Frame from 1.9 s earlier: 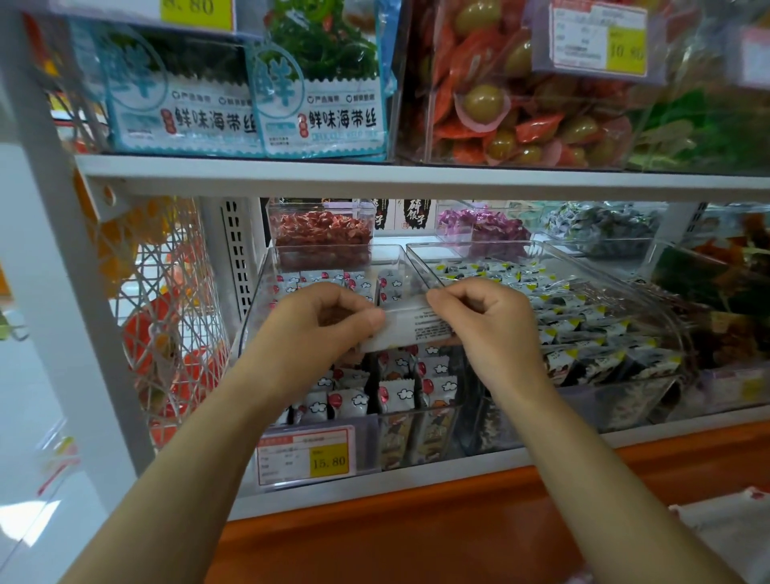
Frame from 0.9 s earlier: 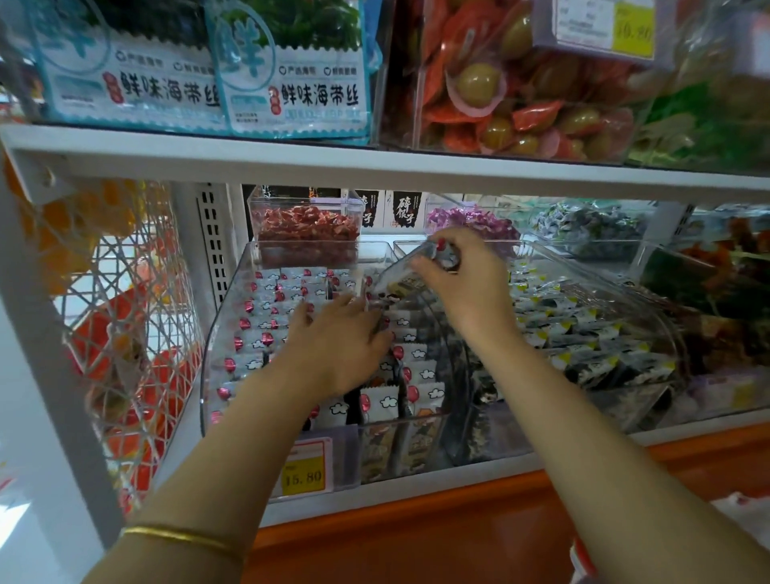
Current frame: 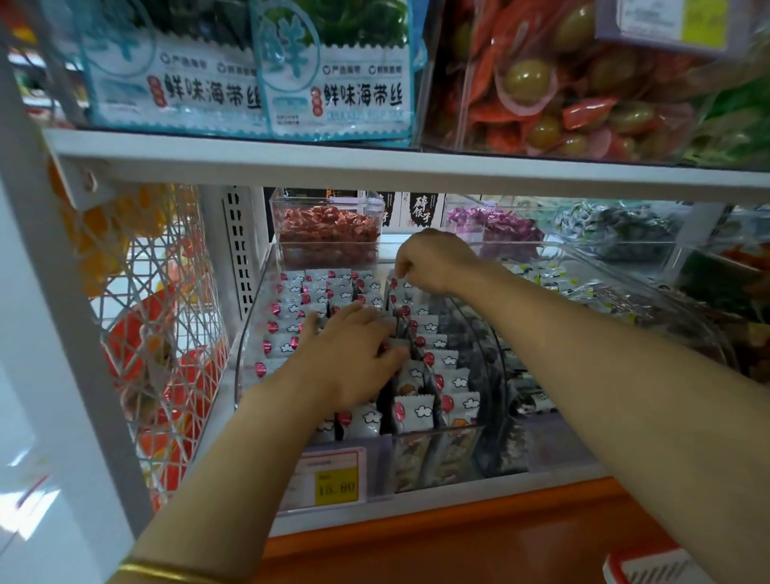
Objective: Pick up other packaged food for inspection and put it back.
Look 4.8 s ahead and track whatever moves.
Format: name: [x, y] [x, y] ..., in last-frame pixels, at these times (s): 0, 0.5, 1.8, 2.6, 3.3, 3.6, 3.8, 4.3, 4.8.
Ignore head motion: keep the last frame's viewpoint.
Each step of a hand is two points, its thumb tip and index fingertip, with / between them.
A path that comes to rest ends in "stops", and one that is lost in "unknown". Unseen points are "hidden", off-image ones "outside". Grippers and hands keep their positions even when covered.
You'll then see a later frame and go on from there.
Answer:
small white cartoon snack packet: [393, 289] [401, 287] [416, 295] [414, 314] [412, 344] [410, 341] [433, 325] [438, 267] [409, 284]
left hand: [404, 337]/[402, 319] [379, 324]/[375, 316] [356, 316]/[365, 319] [377, 314]/[377, 270] [383, 315]/[375, 343] [376, 308]/[380, 337] [409, 317]/[413, 299] [398, 286]/[371, 250] [409, 335]/[392, 307]
right hand: [410, 268]/[395, 271] [410, 257]/[414, 258] [476, 294]/[472, 288] [452, 297]/[448, 284] [447, 300]/[442, 317] [448, 294]/[443, 316] [467, 288]/[461, 313] [458, 267]/[464, 253] [400, 288]/[403, 262]

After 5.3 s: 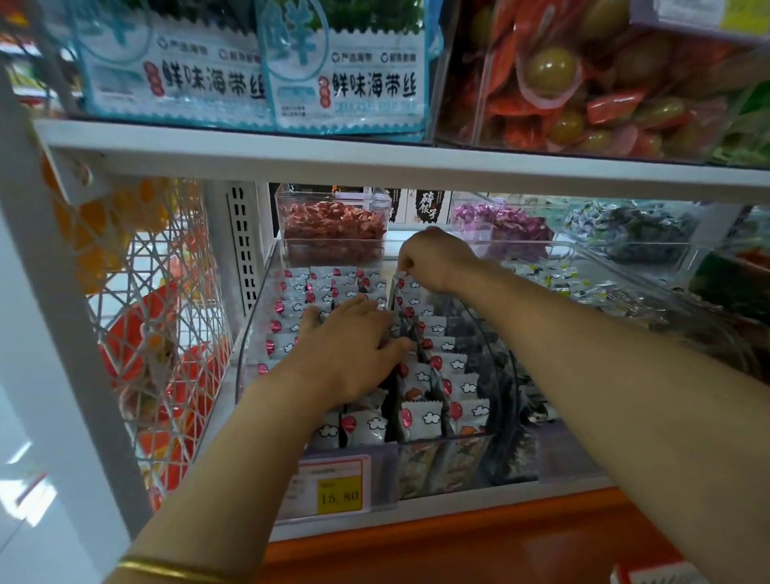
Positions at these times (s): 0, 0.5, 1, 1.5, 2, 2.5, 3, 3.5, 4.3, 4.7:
small white cartoon snack packet: [398, 288] [402, 286] [440, 304] [426, 301] [427, 293] [432, 291] [433, 300] [438, 321] [424, 354] [426, 351]
left hand: [410, 332]/[401, 303] [392, 329]/[382, 316] [377, 297]/[367, 266] [372, 290]/[379, 310] [355, 285]/[356, 310] [363, 305]/[371, 300] [379, 297]/[383, 291] [405, 329]/[412, 278] [395, 314]/[388, 341] [388, 331]/[403, 310]
right hand: [415, 263]/[401, 264] [427, 261]/[419, 261] [488, 269]/[501, 279] [486, 290]/[485, 297] [495, 278]/[487, 299] [504, 282]/[499, 300] [491, 297]/[491, 299] [471, 301]/[469, 290] [455, 312]/[457, 336] [462, 329]/[455, 344]

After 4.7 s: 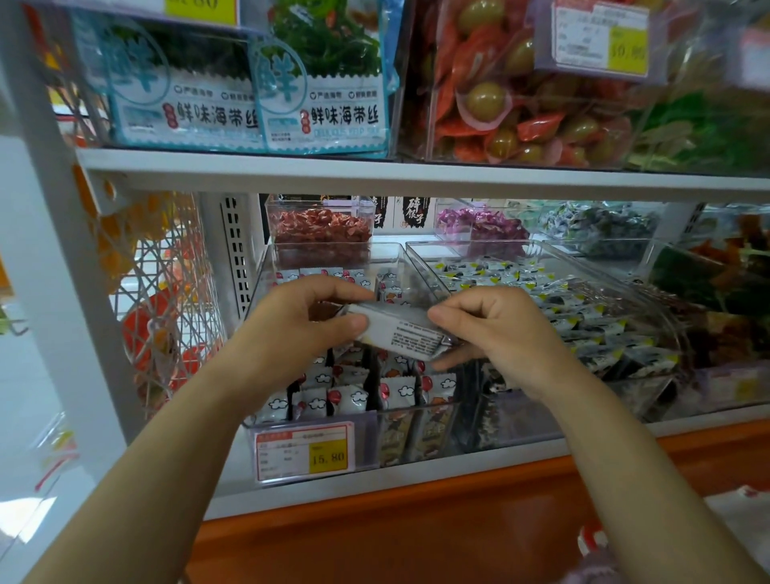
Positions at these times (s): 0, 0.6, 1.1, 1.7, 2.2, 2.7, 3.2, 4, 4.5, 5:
small white cartoon snack packet: [397, 331] [400, 330] [391, 312] [459, 267] [463, 268] [404, 261] [385, 286] hidden hidden hidden
small white cartoon snack packet: hidden hidden hidden hidden hidden hidden hidden [383, 270] [412, 286] [387, 307]
left hand: [365, 316]/[377, 297] [360, 308]/[381, 291] [350, 287]/[363, 301] [396, 289]/[380, 304] [402, 288]/[393, 304] [402, 302]/[405, 306] [395, 304]/[394, 299] [390, 299]/[378, 313] [357, 319]/[340, 268] [331, 295]/[345, 288]
right hand: [428, 312]/[421, 325] [441, 319]/[428, 330] [387, 310]/[394, 265] [458, 262]/[471, 250] [464, 262]/[484, 255] [410, 254]/[414, 232] [391, 278]/[378, 283] [395, 243]/[396, 237] [460, 264]/[458, 269] [434, 295]/[431, 282]

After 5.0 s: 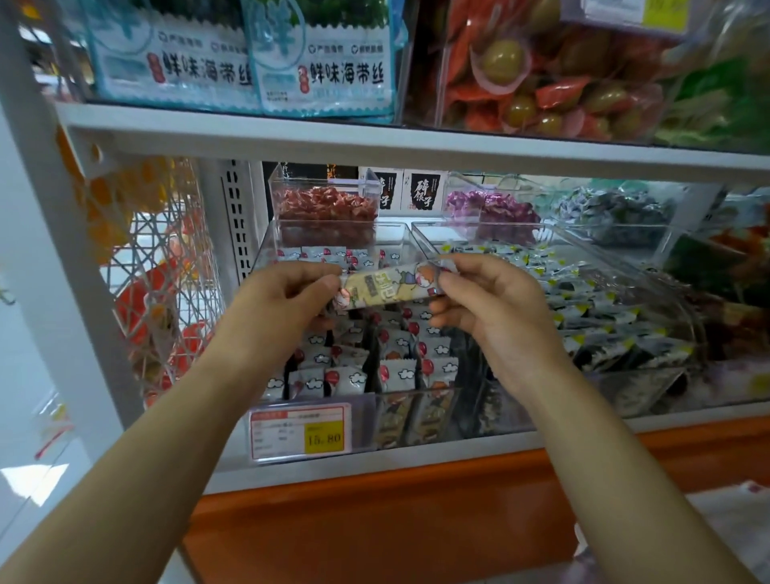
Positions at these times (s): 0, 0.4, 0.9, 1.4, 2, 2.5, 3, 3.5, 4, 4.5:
small white cartoon snack packet: [390, 287] [402, 276] [398, 270] [407, 275] [415, 288] [414, 302] [408, 306] [384, 323] [378, 321] [377, 317]
left hand: [331, 272]/[346, 266] [340, 274]/[350, 284] [333, 261]/[343, 270] [354, 275]/[353, 284] [383, 294]/[381, 254] [357, 281]/[371, 287] [360, 270]/[367, 277] [363, 286]/[387, 296] [364, 284]/[384, 292] [350, 287]/[372, 286]
right hand: [439, 276]/[436, 262] [458, 264]/[465, 280] [463, 259]/[453, 263] [458, 281]/[456, 271] [444, 268]/[441, 261] [444, 266]/[442, 292] [438, 271]/[443, 306] [411, 305]/[403, 307] [418, 317]/[406, 322] [422, 309]/[411, 316]

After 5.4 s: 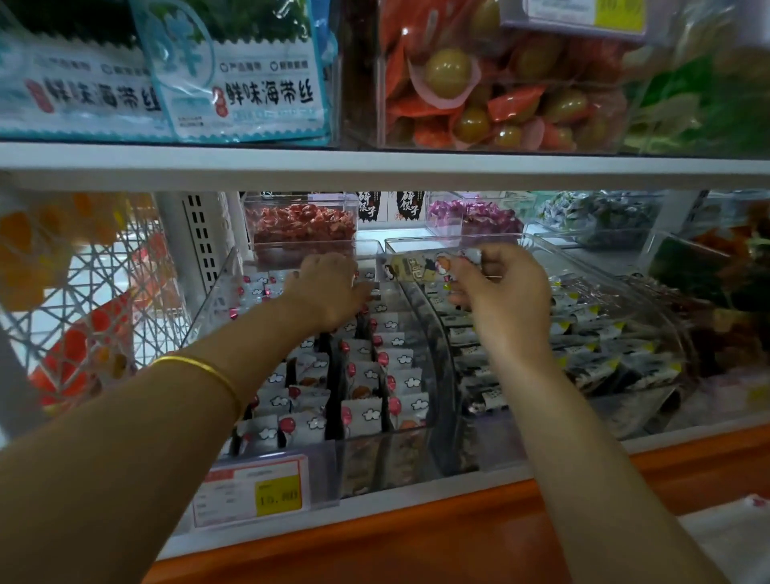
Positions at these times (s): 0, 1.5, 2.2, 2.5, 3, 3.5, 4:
left hand: [370, 276]/[347, 290] [340, 301]/[335, 293] [342, 312]/[335, 291] [342, 311]/[333, 305] [369, 355]/[372, 335] [357, 369]/[358, 346] [353, 366]/[361, 337]
right hand: [452, 254]/[462, 253] [366, 268]/[358, 263] [366, 274]/[366, 269] [363, 268]/[357, 268] [381, 318]/[373, 317] [381, 338]/[374, 328] [391, 302]/[394, 306]

